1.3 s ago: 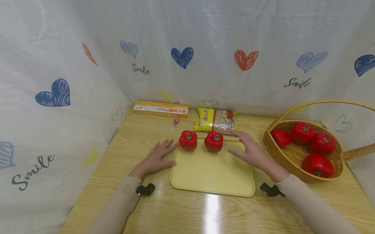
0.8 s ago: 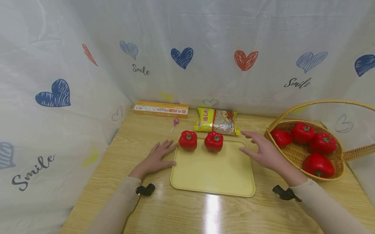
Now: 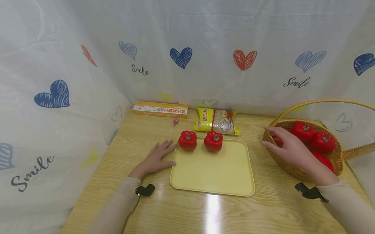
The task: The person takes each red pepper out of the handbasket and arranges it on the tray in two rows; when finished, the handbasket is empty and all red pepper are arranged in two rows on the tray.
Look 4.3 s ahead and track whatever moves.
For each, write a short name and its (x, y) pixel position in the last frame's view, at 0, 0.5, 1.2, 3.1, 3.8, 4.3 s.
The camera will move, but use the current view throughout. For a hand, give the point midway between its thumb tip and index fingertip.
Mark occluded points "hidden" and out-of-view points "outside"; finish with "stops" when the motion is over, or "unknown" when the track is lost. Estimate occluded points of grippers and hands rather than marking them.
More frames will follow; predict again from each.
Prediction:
right hand: (264, 137) (279, 133) (294, 122) (297, 129) (299, 127) (300, 127)

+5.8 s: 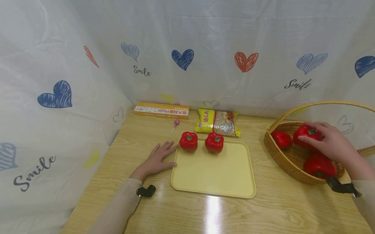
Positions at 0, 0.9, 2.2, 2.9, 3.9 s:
red bell pepper: (307, 136) (307, 145) (283, 154) (265, 155) (249, 149)
right hand: (303, 131) (302, 141) (278, 153) (259, 154) (243, 148)

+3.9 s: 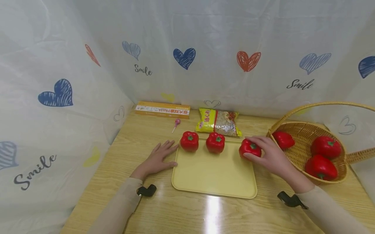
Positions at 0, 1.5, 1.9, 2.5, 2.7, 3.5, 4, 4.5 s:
red bell pepper: (250, 150) (243, 146) stops
right hand: (245, 148) (238, 144) (239, 144) (240, 143) (241, 143) (251, 146) (260, 146) (275, 143)

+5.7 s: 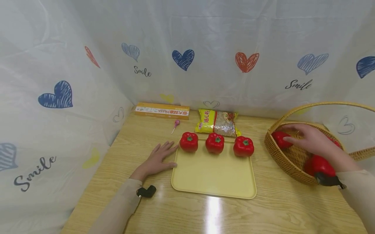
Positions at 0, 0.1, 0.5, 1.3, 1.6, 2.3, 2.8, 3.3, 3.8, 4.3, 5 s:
red bell pepper: (282, 140) (282, 140) (282, 139) (282, 139) (283, 139) (290, 137) (297, 139) (299, 141) stops
right hand: (282, 134) (282, 134) (279, 136) (278, 139) (279, 138) (287, 137) (293, 137) (295, 137) stops

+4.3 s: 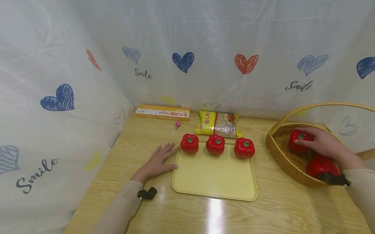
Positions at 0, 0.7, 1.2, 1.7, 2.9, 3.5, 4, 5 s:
red bell pepper: (300, 142) (302, 142) (302, 143) (302, 144) (298, 151) (283, 157) (269, 161) (241, 163)
right hand: (296, 135) (297, 136) (298, 138) (299, 141) (295, 149) (279, 156) (264, 162) (236, 164)

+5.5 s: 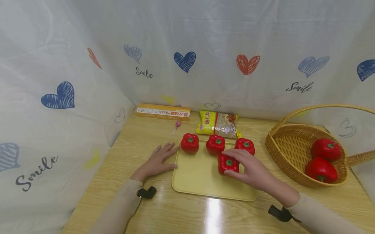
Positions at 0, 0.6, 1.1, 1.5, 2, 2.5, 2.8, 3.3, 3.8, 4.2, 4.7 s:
red bell pepper: (229, 164) (214, 164) (203, 163) (196, 163) (190, 163) stops
right hand: (223, 164) (208, 164) (197, 164) (190, 163) (183, 164) (181, 164) (182, 164) (184, 164) (190, 163) (195, 163) (203, 162)

